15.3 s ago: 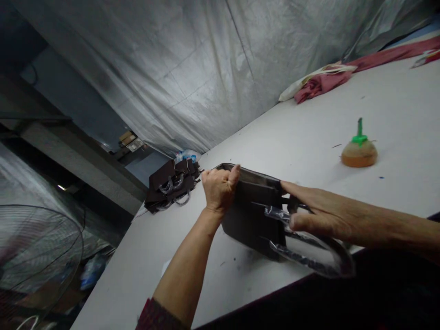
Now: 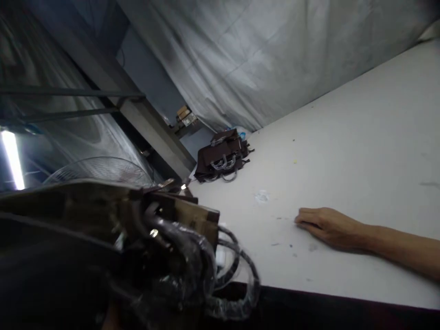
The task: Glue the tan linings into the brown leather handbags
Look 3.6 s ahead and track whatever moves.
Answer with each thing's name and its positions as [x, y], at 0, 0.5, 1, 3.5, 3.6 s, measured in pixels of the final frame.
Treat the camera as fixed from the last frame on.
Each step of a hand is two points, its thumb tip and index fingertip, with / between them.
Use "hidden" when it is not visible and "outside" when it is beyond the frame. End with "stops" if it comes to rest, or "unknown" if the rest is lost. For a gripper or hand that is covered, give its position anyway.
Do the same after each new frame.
brown leather handbag with wrapped handles: [103, 206] [218, 181] [260, 171] [393, 128] [393, 128]
brown leather handbag with gold clasp: [110, 247] [199, 216] [273, 190] [325, 152] [307, 151]
brown leather handbag with wrapped handles: [117, 289] [223, 243] [291, 214] [271, 188] [271, 188]
right hand: [301, 224]/[300, 232] [333, 184]/[325, 181] [323, 185]/[309, 181] [343, 156]/[341, 165] [321, 166]/[317, 175]

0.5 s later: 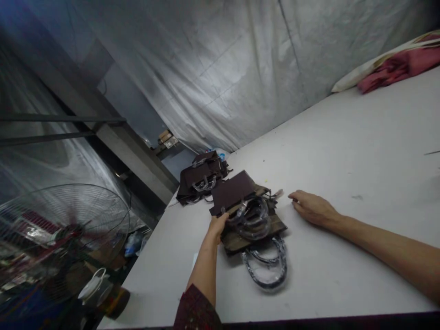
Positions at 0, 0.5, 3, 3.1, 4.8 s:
brown leather handbag with wrapped handles: [196, 208] [237, 192] [326, 155] stops
brown leather handbag with gold clasp: [187, 243] [247, 212] [277, 179] [264, 178] hidden
brown leather handbag with wrapped handles: [198, 277] [258, 236] [238, 215] stops
right hand: [293, 201]/[288, 199] [283, 205]/[273, 202] [292, 181]/[292, 188] [278, 189]/[277, 197] unknown

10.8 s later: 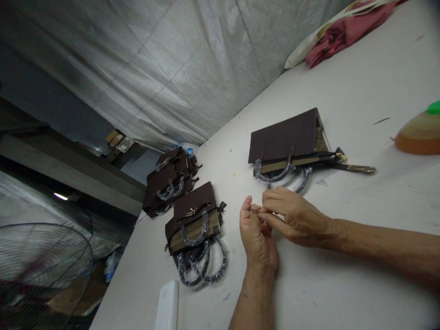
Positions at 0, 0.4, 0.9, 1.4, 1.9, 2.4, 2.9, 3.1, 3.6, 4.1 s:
left hand: [256, 207]/[250, 198] [252, 206]/[267, 196] [241, 207]/[271, 199] [244, 211]/[259, 198] [251, 208]/[271, 198] [247, 206]/[255, 198] [251, 209]/[251, 208] [259, 214]/[261, 209] [272, 227]/[269, 220] [272, 226]/[274, 232]
right hand: [262, 212]/[267, 222] [263, 212]/[267, 222] [258, 217]/[255, 222] [259, 218]/[257, 223] [266, 215]/[268, 225] [259, 196]/[260, 203] [255, 207]/[258, 214] [260, 213]/[267, 214] [271, 223]/[275, 217] [276, 230]/[274, 220]

